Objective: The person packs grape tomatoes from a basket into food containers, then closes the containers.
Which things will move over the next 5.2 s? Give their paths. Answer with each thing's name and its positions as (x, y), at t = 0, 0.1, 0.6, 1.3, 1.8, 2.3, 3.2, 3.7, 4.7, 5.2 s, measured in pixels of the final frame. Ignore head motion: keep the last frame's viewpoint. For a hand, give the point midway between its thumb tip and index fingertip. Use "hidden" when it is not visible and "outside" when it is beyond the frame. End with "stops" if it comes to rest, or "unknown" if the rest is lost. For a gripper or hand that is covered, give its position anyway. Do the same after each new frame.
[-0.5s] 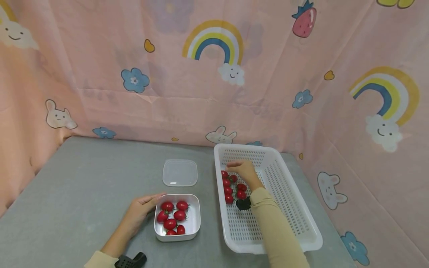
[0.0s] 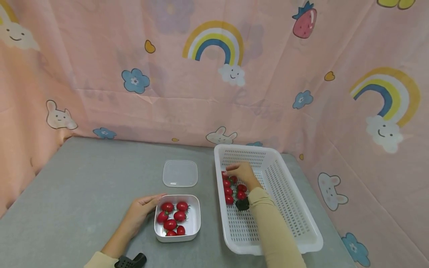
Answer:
red grape tomato: (225, 176) (225, 176) (226, 169) (223, 157) (216, 156) (199, 165) (183, 180) (176, 193) (172, 208) (173, 212)
right hand: (231, 169) (231, 170) (231, 166) (230, 154) (224, 153) (207, 162) (191, 177) (183, 190) (177, 205) (177, 208)

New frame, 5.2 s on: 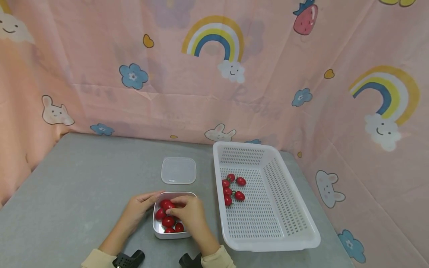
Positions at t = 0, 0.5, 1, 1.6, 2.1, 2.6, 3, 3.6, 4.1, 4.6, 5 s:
red grape tomato: (241, 182) (241, 182) (241, 182) (241, 182) (241, 182) (241, 182) (241, 182) (241, 182) (241, 181) (242, 175) (240, 167)
right hand: (175, 206) (176, 199) (194, 175) (229, 157) (240, 160) (249, 163) (250, 167) (249, 174) (246, 177) (248, 172) (246, 164)

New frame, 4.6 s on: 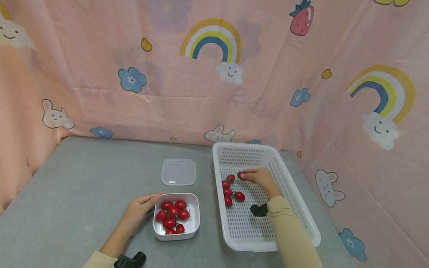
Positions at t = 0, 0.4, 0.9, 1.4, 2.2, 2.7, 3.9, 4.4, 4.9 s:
red grape tomato: (241, 175) (239, 167) (230, 166) (212, 171) (195, 176) (179, 187) (165, 215) (162, 220) (162, 228)
right hand: (247, 172) (245, 164) (237, 163) (220, 168) (202, 173) (187, 184) (171, 211) (167, 218) (169, 215)

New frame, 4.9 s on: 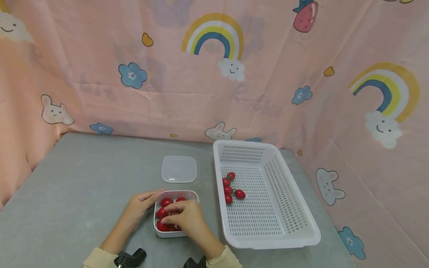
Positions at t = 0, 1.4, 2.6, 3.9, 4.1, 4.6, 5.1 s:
red grape tomato: (231, 176) (231, 176) (231, 176) (237, 164) (241, 158) (233, 156) (221, 160)
right hand: (169, 213) (242, 154) (239, 168) (244, 162) (247, 156) (241, 153) (229, 156)

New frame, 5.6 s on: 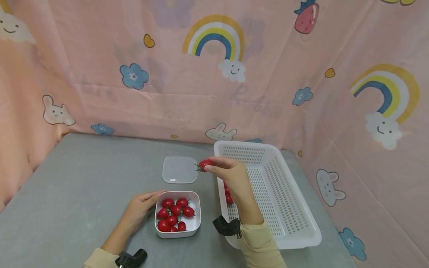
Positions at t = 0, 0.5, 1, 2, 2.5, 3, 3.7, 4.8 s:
red grape tomato: (205, 165) (189, 179) (177, 195) (169, 202) stops
right hand: (214, 162) (197, 175) (183, 191) (174, 199) (174, 197) (186, 180) (235, 162) (246, 182)

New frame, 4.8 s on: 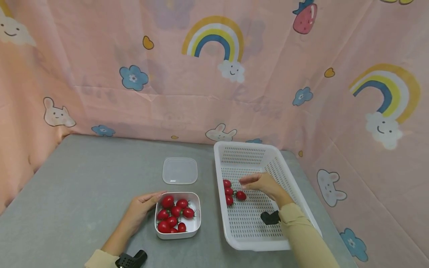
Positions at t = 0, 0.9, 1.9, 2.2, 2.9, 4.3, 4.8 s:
red grape tomato: (241, 196) (240, 195) (231, 172) (224, 171) (205, 175) (177, 193) (172, 208)
right hand: (246, 182) (245, 191) (238, 170) (231, 169) (213, 172) (184, 190) (178, 206)

